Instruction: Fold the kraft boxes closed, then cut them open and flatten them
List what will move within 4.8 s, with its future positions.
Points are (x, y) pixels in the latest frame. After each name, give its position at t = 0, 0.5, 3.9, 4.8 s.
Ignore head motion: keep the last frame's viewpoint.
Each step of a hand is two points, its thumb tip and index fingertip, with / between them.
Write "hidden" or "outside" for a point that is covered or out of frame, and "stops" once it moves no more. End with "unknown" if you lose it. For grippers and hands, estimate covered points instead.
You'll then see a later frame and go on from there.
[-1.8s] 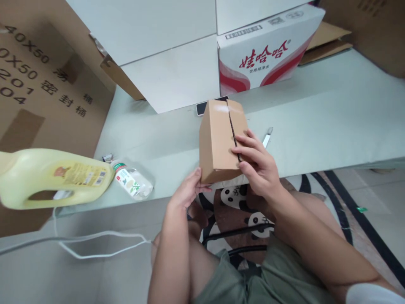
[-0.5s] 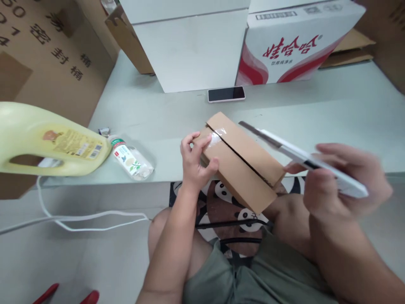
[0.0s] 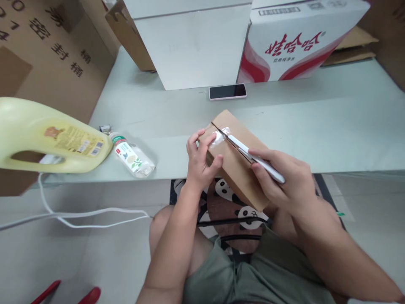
kraft cardboard box: (239, 159) (230, 161) (219, 131) outside
white utility knife: (252, 155) (308, 130) hidden (262, 139)
left hand: (221, 157)/(215, 136) (199, 150)/(198, 134) (174, 136)/(177, 134) (160, 142)/(168, 136)
right hand: (253, 165)/(245, 156) (296, 146)/(296, 136) (310, 131)/(269, 143) outside

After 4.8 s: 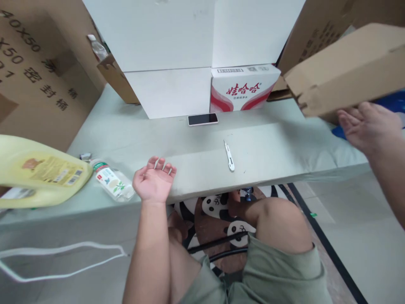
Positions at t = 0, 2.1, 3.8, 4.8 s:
kraft cardboard box: (348, 69) hidden (277, 92) (277, 92)
kraft cardboard box: (119, 81) (119, 81) (207, 170) (206, 178)
white utility knife: (229, 156) hidden (231, 189) (230, 176)
left hand: (146, 166)/(154, 160) (109, 179)/(115, 178) (132, 179)/(135, 158) (165, 173)/(162, 158)

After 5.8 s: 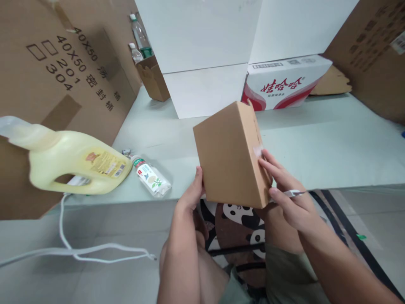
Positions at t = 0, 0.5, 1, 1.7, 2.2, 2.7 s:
kraft cardboard box: (232, 155) (225, 169) (231, 170) (229, 171) (225, 169) (220, 171)
white utility knife: (291, 193) (262, 200) (285, 183) (282, 193) (272, 190) (259, 196)
left hand: (199, 165)/(216, 168) (212, 172)/(207, 154) (222, 173)/(222, 160) stops
right hand: (267, 186)/(261, 160) (245, 197)/(228, 191) (284, 179)/(291, 185) (253, 172)/(243, 171) (239, 172)/(241, 168) (239, 171)/(240, 172)

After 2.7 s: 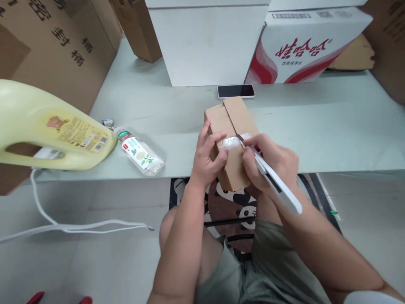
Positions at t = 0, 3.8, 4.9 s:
kraft cardboard box: (232, 143) hidden (349, 68)
white utility knife: (272, 177) (297, 135) (184, 82)
left hand: (228, 150)/(225, 136) (196, 133)/(206, 125) (152, 143)/(165, 136)

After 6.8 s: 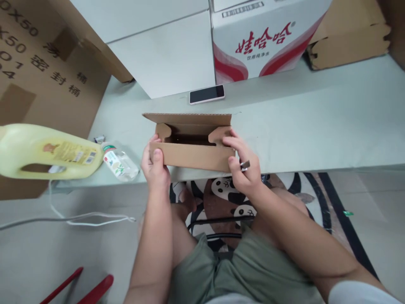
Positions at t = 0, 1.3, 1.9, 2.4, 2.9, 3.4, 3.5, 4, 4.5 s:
kraft cardboard box: (191, 142) (188, 137) (215, 147) (219, 152) (220, 152) (216, 150) (215, 149) (213, 149) (211, 149)
white utility knife: (244, 166) (256, 173) (291, 196) (311, 158) (341, 170) (289, 185) (288, 180) (270, 179) (255, 170)
left hand: (157, 149)/(158, 140) (165, 179)/(149, 152) (213, 179)/(216, 184) (229, 189)/(231, 167) (228, 193)/(228, 166) (230, 189)/(230, 161) (231, 187)/(230, 160) (232, 191)/(230, 163) (231, 190)/(230, 164)
right hand: (231, 159)/(221, 139) (240, 154)/(223, 147) (261, 179)/(243, 173) (331, 132)/(297, 143) (326, 126)/(324, 91) (233, 149)/(226, 152) (231, 151)/(226, 152) (224, 159)/(220, 153) (220, 156)/(219, 153)

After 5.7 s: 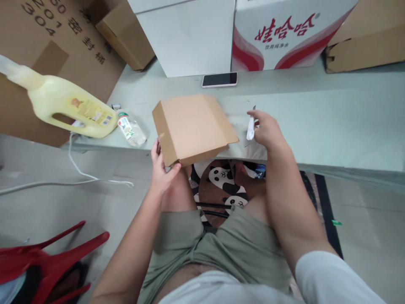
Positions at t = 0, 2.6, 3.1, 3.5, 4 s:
kraft cardboard box: (192, 128) (198, 190) (185, 193) (181, 139) (212, 145)
right hand: (251, 127)/(245, 113) (219, 150)/(216, 137) (227, 130)/(222, 134) (235, 115)/(227, 114) (237, 125)/(232, 121)

